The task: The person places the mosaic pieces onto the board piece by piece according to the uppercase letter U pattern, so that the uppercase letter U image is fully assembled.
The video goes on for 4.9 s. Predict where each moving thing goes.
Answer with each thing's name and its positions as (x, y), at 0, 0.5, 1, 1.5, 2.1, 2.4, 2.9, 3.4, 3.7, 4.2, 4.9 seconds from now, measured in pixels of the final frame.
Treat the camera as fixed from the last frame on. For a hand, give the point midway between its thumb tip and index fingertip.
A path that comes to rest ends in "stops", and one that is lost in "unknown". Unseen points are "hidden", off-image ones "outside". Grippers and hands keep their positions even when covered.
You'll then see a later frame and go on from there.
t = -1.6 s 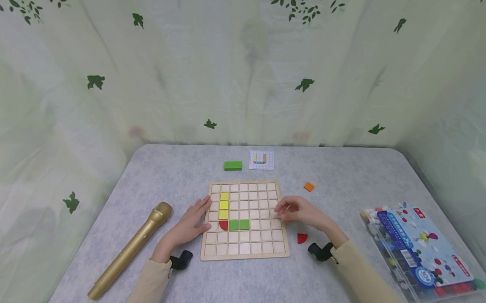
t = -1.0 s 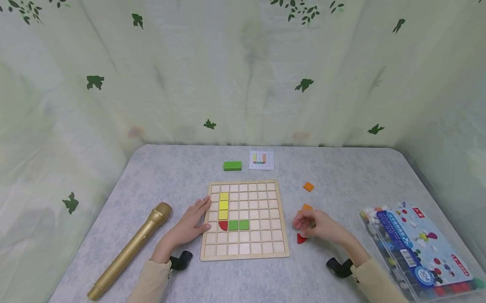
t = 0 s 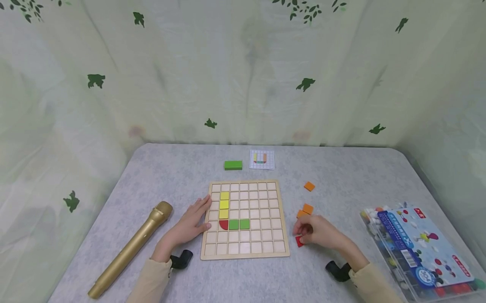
red quarter-circle tile: (299, 241) (298, 238) (279, 223) (257, 220) (254, 224) stops
right hand: (291, 238) (290, 236) (271, 221) (249, 218) (246, 220) (246, 220) (250, 214) (281, 202) (293, 200) (299, 207) (298, 203)

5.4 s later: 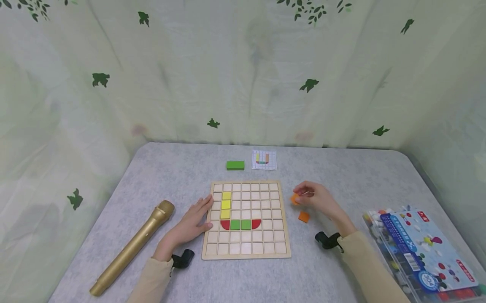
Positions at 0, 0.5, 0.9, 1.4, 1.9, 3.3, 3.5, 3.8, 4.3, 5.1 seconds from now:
orange square tile: (295, 199) (271, 202) (259, 206) (255, 213) stops
orange square tile: (305, 217) (305, 217) (305, 217) (305, 217) (305, 217) (305, 217) (303, 217) (303, 217) (295, 211) (268, 200)
right hand: (287, 196) (261, 199) (250, 202) (247, 209) (247, 210) (291, 211) (292, 215) (293, 216) (285, 210) (259, 197)

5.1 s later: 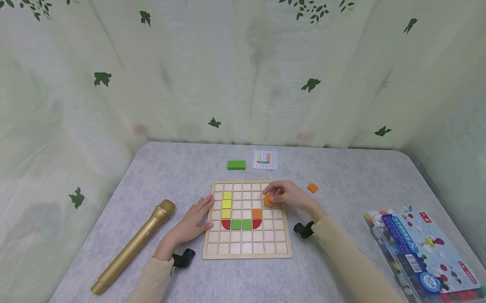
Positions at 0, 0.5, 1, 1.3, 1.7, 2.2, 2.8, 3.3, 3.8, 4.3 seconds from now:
orange square tile: (269, 200) (257, 203) stops
orange square tile: (313, 188) (313, 188) (313, 188) (313, 188) (313, 188) (313, 188) (312, 188) (310, 188) (301, 190) (278, 192)
right hand: (260, 197) (249, 200) (249, 199) (254, 194) (277, 182) (303, 177) (305, 186) (304, 187) (294, 187) (269, 188)

